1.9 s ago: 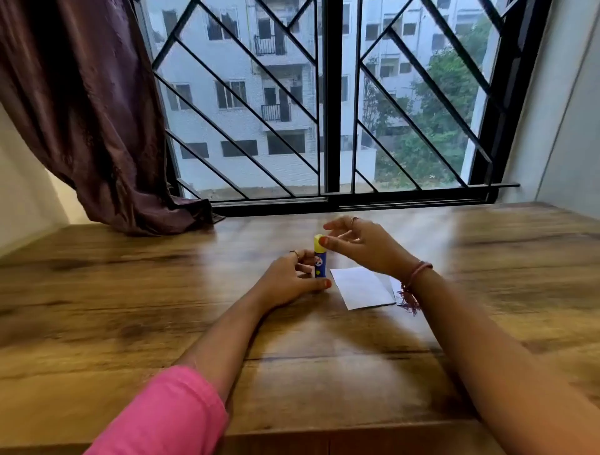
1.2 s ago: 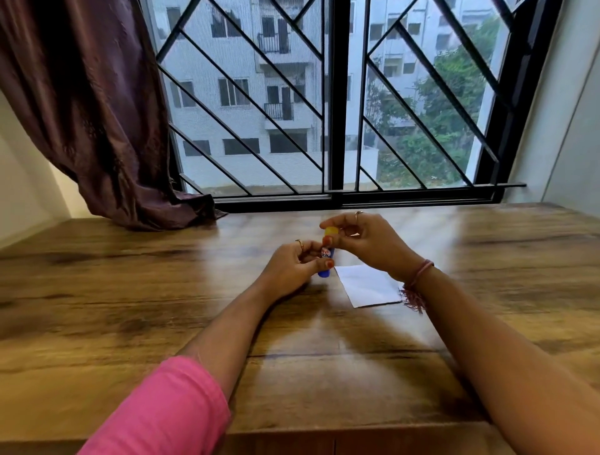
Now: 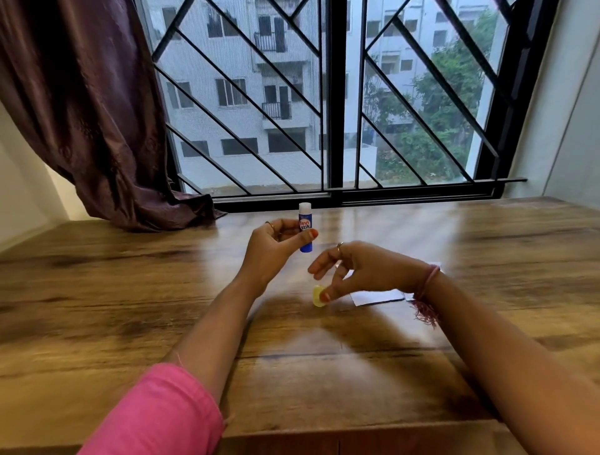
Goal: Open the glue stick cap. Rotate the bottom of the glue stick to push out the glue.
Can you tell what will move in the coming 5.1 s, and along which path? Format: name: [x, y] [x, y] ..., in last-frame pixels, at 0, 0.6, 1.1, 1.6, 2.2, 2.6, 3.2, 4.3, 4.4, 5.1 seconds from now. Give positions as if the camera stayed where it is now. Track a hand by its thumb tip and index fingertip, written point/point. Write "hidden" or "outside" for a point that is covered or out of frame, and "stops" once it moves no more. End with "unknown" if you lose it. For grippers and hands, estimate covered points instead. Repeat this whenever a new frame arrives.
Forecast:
blue glue stick: [306, 228] [320, 232] [323, 234] [318, 232] stops
left hand: [313, 232]/[305, 225] [327, 239]/[321, 234] [328, 241]/[326, 235] [327, 239]/[321, 233] stops
right hand: [321, 297]/[310, 274] [303, 261]/[317, 256] [310, 262]/[313, 269] [305, 260]/[317, 266] [307, 257]/[309, 254] [309, 260]/[313, 239] [306, 257]/[316, 236] [309, 261]/[315, 234] stops

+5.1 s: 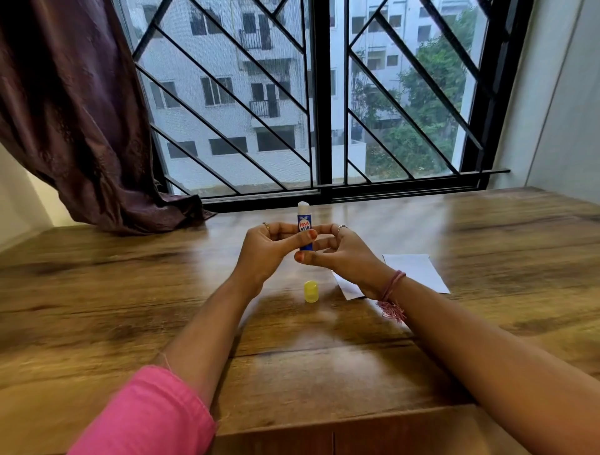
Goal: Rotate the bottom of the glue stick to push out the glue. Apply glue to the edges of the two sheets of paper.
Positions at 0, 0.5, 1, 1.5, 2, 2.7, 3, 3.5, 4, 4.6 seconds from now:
blue glue stick: [305, 226] [305, 227] [307, 228] [305, 228] [312, 222] [414, 244] [414, 246] [423, 241] [420, 244] [428, 262]
white paper sheet: [350, 288] [350, 288] [350, 288] [350, 288] [350, 288] [363, 280] [360, 278] [388, 325] [390, 327] [403, 351]
left hand: [312, 233]/[308, 228] [311, 234]/[309, 228] [314, 235]/[309, 230] [312, 235]/[307, 229] [316, 231]/[310, 228] [352, 308]/[357, 282] [354, 302]/[357, 290] [416, 358]/[398, 348] [366, 339]/[373, 324] [352, 332]/[326, 339]
right hand: [299, 259]/[305, 234] [311, 257]/[306, 232] [299, 261]/[310, 231] [303, 261]/[308, 237] [307, 249]/[311, 221] [417, 251]/[406, 239] [421, 247]/[404, 244] [434, 237]/[413, 233] [429, 237]/[412, 236] [422, 262]/[413, 264]

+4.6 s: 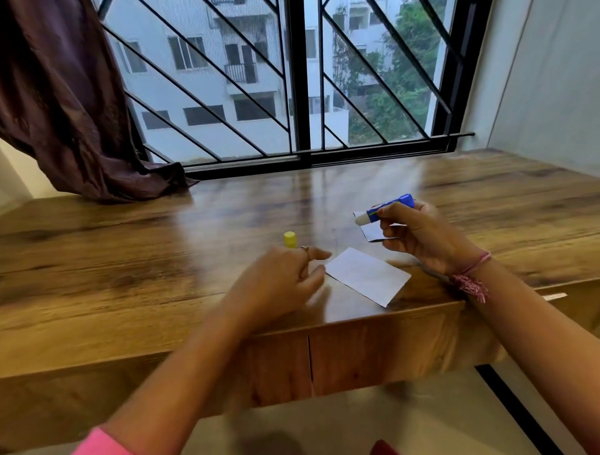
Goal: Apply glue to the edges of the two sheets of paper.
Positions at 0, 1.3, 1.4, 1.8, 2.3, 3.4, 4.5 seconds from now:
blue glue stick: [385, 209] [341, 244] [342, 241] [343, 239] [346, 237] [351, 236] [356, 231]
left hand: [322, 266]/[302, 273] [307, 277]/[321, 269] [308, 277]/[321, 269] [309, 278]/[321, 270] [315, 283]/[332, 272] [322, 290]/[339, 265] [324, 291]/[341, 264]
right hand: [381, 209]/[373, 212] [325, 251]/[341, 254] [325, 249]/[341, 252] [329, 247]/[341, 252] [332, 245]/[343, 252] [337, 240]/[349, 247] [343, 234]/[354, 238]

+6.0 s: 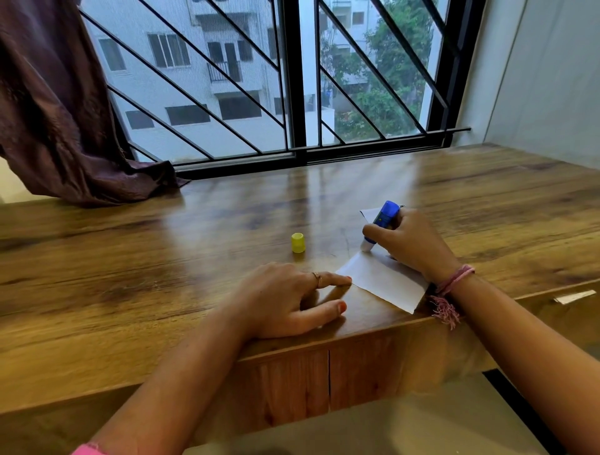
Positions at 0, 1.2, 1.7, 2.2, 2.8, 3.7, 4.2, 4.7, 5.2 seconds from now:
blue glue stick: [380, 224] [412, 234] [376, 227] [377, 232] [378, 233] [379, 237] [379, 242] [382, 251] [384, 256]
white paper sheet: [382, 280] [359, 286] [351, 284] stops
left hand: [345, 296]/[357, 266] [337, 286]/[325, 267] [330, 280]/[335, 267] [335, 285]/[335, 266] stops
right hand: [363, 229]/[377, 235] [397, 232]/[391, 238] [366, 232]/[371, 236] [367, 236]/[367, 237] [367, 236]/[369, 240] [367, 242]/[369, 245] [371, 247]/[369, 250] [375, 257]/[372, 257] [374, 263]/[371, 264]

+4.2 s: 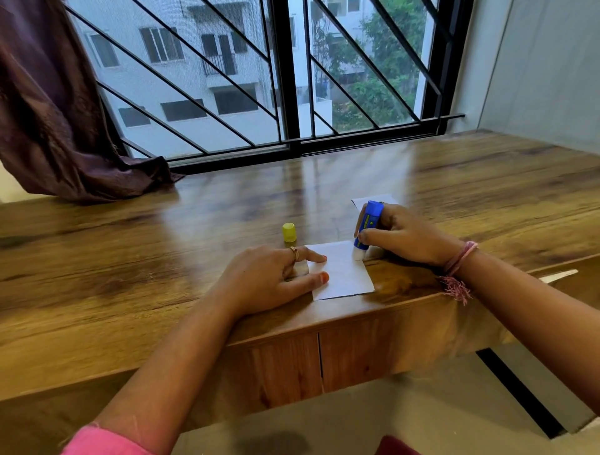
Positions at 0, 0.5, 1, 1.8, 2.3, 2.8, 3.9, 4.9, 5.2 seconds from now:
blue glue stick: [367, 229] [370, 237] [371, 242] [371, 250] [371, 252] [402, 204] [405, 217] [377, 222] [378, 222]
white paper sheet: [339, 270] [340, 270] [340, 270] [340, 270] [340, 270] [341, 269] [333, 261] stops
left hand: [323, 273]/[325, 254] [324, 272]/[325, 253] [324, 272]/[326, 254] [323, 272]/[323, 254] [323, 272]/[325, 253] [315, 270]/[326, 255] [314, 277]/[333, 262] stops
right hand: [360, 234]/[357, 237] [362, 243]/[360, 244] [362, 250]/[359, 250] [367, 257]/[362, 258] [364, 259]/[358, 261] [394, 208]/[388, 211] [394, 216]/[387, 216] [364, 225]/[372, 230] [364, 225]/[372, 230]

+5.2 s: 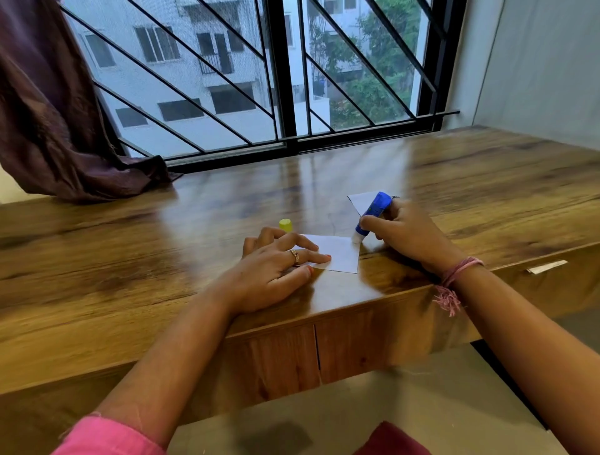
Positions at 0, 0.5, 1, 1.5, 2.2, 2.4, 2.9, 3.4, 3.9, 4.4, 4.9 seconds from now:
blue glue stick: [372, 217] [372, 219] [368, 227] [364, 232] [363, 236] [364, 236] [363, 237] [407, 196] [404, 199] [403, 200] [376, 209]
left hand: [311, 263]/[332, 255] [310, 263]/[331, 253] [310, 263]/[332, 254] [311, 263]/[332, 254] [310, 263]/[332, 254] [311, 263]/[332, 254] [310, 263]/[332, 254] [309, 264]/[330, 242] [300, 254]/[324, 254] [300, 257]/[324, 258] [300, 250]/[323, 232]
right hand: [359, 220]/[367, 224] [359, 223]/[364, 227] [358, 232]/[356, 235] [354, 237]/[353, 241] [352, 238]/[348, 238] [351, 240]/[350, 240] [353, 242]/[347, 241] [398, 194]/[397, 202] [395, 197]/[397, 206] [393, 198]/[396, 208] [366, 212]/[362, 214]

